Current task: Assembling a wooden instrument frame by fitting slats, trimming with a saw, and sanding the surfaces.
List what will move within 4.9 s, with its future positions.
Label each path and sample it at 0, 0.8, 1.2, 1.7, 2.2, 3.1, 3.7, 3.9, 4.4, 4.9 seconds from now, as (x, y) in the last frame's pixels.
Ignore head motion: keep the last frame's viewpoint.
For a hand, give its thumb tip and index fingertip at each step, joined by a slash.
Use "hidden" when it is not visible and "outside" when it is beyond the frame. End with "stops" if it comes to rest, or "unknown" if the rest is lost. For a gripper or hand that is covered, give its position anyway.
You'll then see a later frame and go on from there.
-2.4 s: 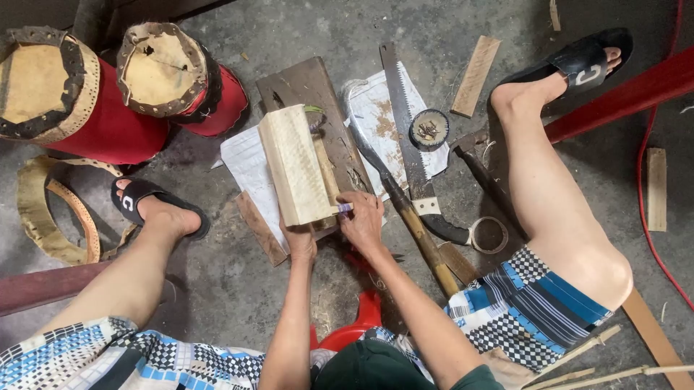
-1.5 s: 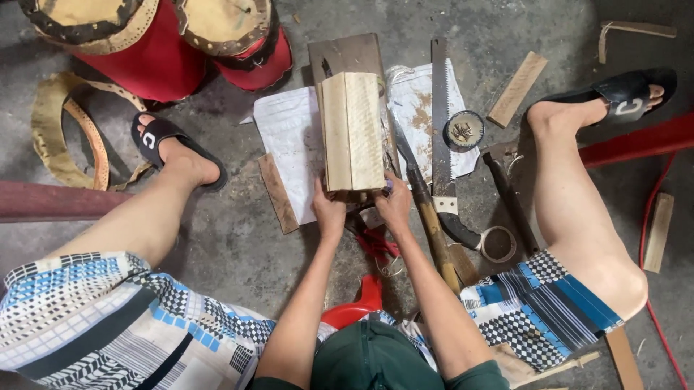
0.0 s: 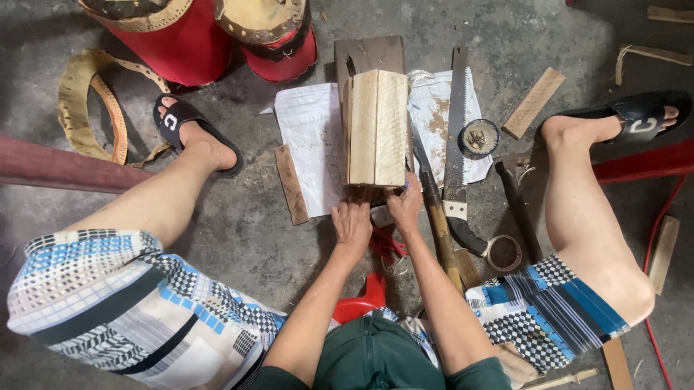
wooden slatted drum frame: (376, 132) (373, 134) (373, 136) (373, 131) (373, 131) (369, 147) (370, 145) stops
left hand: (362, 216)/(364, 216) (366, 228)/(366, 217) (364, 227)/(364, 215) (362, 222)/(364, 216) (364, 222)/(364, 214) (363, 213)/(367, 207) (364, 210)/(367, 208) (364, 219)/(366, 197) (365, 220)/(366, 201) (365, 208)/(364, 216)
right hand: (386, 183)/(396, 176) (422, 198)/(423, 187) (422, 210)/(427, 204) (419, 207)/(424, 201) (445, 202)/(447, 197) (482, 140)/(484, 133) (485, 132)/(484, 134) (488, 129)/(490, 129) (475, 136)/(480, 136) (435, 174)/(436, 173)

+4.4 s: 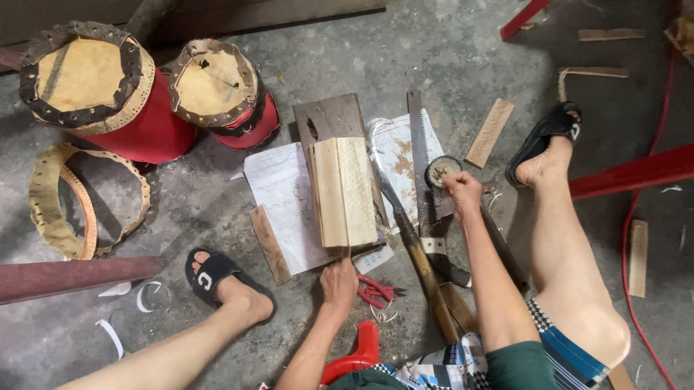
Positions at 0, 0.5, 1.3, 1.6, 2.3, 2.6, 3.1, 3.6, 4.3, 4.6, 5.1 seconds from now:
left hand: (350, 271)/(348, 252) (348, 259)/(349, 266) (351, 257)/(350, 261) (350, 258)/(350, 264) (351, 259)/(351, 265) (352, 258)/(352, 262) (353, 256)/(351, 258) (353, 257)/(351, 257) (355, 252)/(354, 257) (353, 248)/(353, 253) (351, 247)/(351, 253)
right hand: (441, 177)/(445, 177) (409, 219)/(411, 218) (396, 240)/(401, 235) (378, 255)/(377, 248) (367, 245)/(364, 251) (367, 248)/(363, 258) (369, 249)/(368, 261) (366, 251)/(365, 258) (370, 268)/(364, 259) (364, 310)/(369, 280) (363, 311)/(373, 293)

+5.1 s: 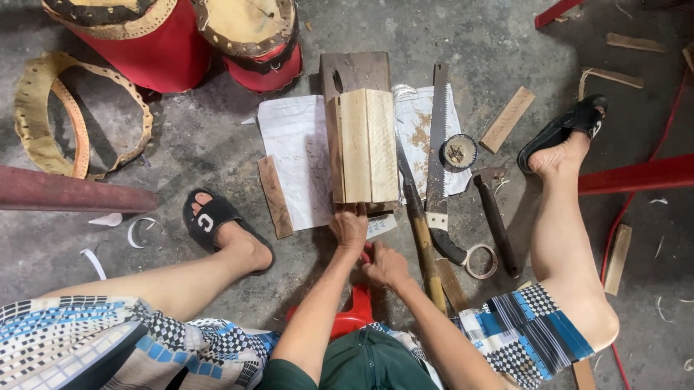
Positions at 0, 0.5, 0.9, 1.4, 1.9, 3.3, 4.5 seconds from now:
red-handled pliers: (368, 255) (394, 232) (379, 222) (382, 221) (382, 222) (378, 220) (385, 217)
left hand: (361, 207)/(359, 213) (362, 208)/(360, 214) (362, 207)/(361, 213) (363, 206)/(361, 213) (363, 207)/(361, 211) (364, 214)/(362, 220) (351, 200)/(334, 189)
right hand: (364, 270)/(374, 255) (387, 258)/(399, 236) (374, 240)/(386, 220) (376, 235)/(388, 218) (379, 234)/(387, 217) (380, 235)/(386, 221) (380, 231)/(391, 211)

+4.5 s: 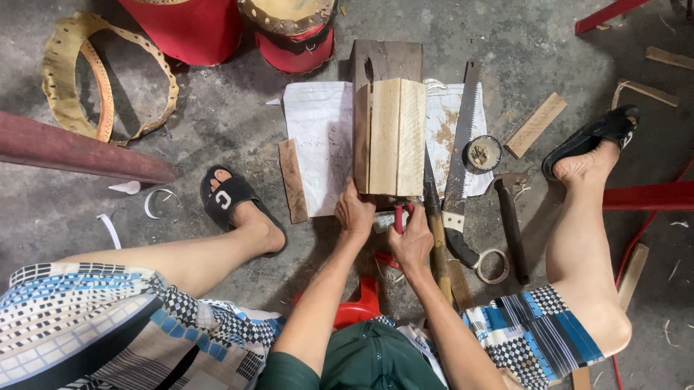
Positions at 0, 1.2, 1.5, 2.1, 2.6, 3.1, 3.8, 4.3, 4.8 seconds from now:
wooden slatted drum frame: (390, 138) (390, 138) (390, 139) (390, 138) (389, 138) (391, 139) (368, 114) (338, 110) (367, 117)
red-handled pliers: (401, 214) (390, 218) (402, 214) (401, 214) (397, 215) (399, 218) (387, 242) (366, 247) (365, 245)
left hand: (367, 193)/(350, 180) (367, 191)/(353, 181) (367, 192)/(354, 182) (366, 192)/(358, 187) (365, 192)/(355, 183) (368, 190)/(356, 179) (373, 164)/(349, 160) (353, 165)/(352, 159) (366, 171)/(366, 166)
right hand: (394, 228)/(407, 209) (387, 234)/(399, 219) (392, 228)/(408, 209) (392, 223)/(406, 208) (393, 228)/(402, 213) (396, 234)/(405, 218) (387, 267)/(395, 257) (368, 267)/(378, 249) (372, 262)/(379, 244)

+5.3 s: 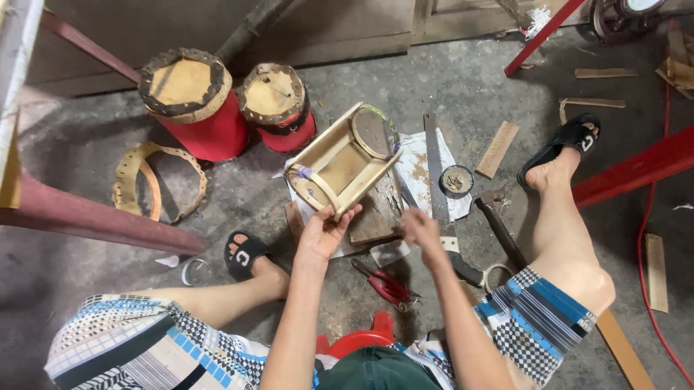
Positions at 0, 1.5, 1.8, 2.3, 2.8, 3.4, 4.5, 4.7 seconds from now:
wooden slatted drum frame: (343, 161) (375, 152) (373, 153) (370, 173) (362, 146) (360, 150) (369, 154) (365, 159)
left hand: (335, 205)/(343, 205) (313, 161)/(315, 154) (321, 162)/(326, 153) (318, 140)/(316, 155) (332, 175)/(329, 159) (333, 186)/(328, 168) (344, 174)/(306, 167) (345, 181)/(313, 188)
right hand: (403, 216)/(403, 213) (439, 141)/(430, 136) (442, 139)/(434, 136) (423, 144)/(418, 149) (422, 144)/(413, 144) (414, 163)/(409, 158) (399, 183)/(402, 179) (387, 188)/(392, 188)

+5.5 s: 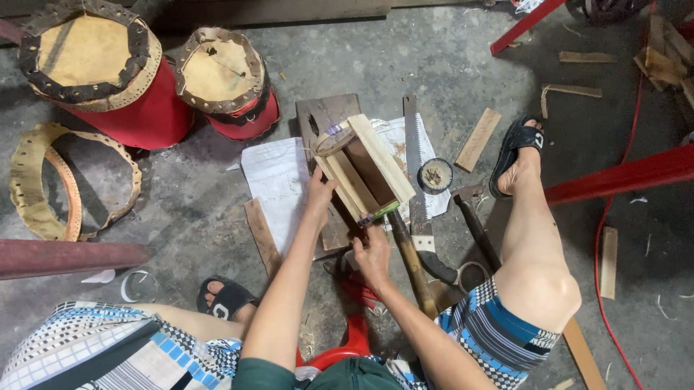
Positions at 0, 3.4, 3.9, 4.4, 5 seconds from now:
wooden slatted drum frame: (363, 170) (360, 164) (364, 166) (348, 179) (356, 178)
right hand: (356, 237)/(359, 229) (475, 271)/(484, 260) (592, 183)/(590, 178) (372, 238)/(377, 228) (376, 228)/(391, 208)

